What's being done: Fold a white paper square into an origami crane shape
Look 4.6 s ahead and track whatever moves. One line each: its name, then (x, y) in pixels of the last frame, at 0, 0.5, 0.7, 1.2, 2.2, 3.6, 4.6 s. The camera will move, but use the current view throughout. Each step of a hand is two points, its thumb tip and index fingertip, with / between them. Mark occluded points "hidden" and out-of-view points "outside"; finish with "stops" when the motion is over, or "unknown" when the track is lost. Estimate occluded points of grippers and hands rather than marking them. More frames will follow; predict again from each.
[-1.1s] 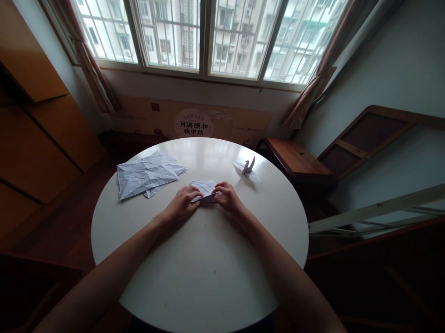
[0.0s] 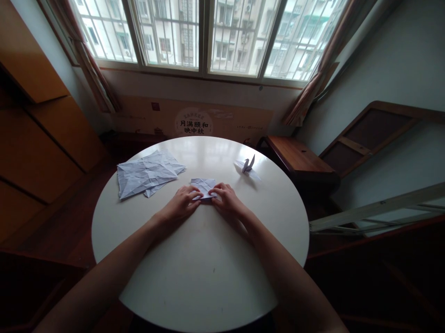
left hand: (200, 202)/(204, 197) (199, 202)/(204, 197) (200, 202)/(204, 197) (199, 202)/(204, 197) (197, 199)/(200, 194) (197, 198)/(198, 200) (184, 196)/(187, 197)

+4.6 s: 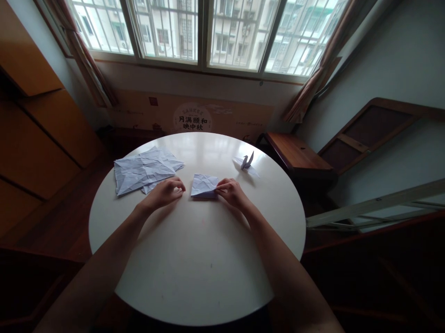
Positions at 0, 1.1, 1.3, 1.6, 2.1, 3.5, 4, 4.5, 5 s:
left hand: (183, 192)/(185, 193) (191, 197)/(189, 199) (195, 195)/(198, 192) (197, 199)/(202, 199) (200, 203)/(204, 194) (202, 201)/(206, 188) (198, 199)/(198, 196) (197, 198)/(205, 192) (197, 199)/(205, 192)
right hand: (215, 191)/(212, 191) (212, 189)/(213, 194) (210, 187)/(214, 193) (212, 186)/(216, 191) (216, 184)/(218, 184) (209, 188)/(207, 187) (211, 194)/(210, 184) stops

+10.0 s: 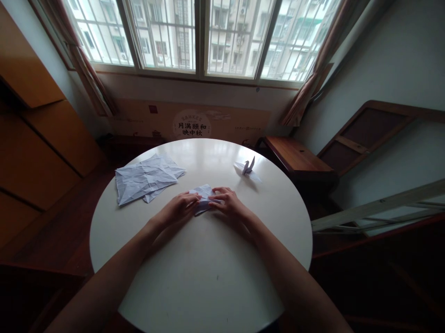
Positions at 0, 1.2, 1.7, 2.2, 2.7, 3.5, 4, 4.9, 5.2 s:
right hand: (209, 204)/(207, 199) (213, 203)/(208, 197) (215, 201)/(215, 202) (216, 201)/(216, 202) (216, 200)/(215, 201) (215, 201)/(215, 201) (214, 201)/(214, 199) (215, 201)/(211, 197) (214, 201)/(210, 192)

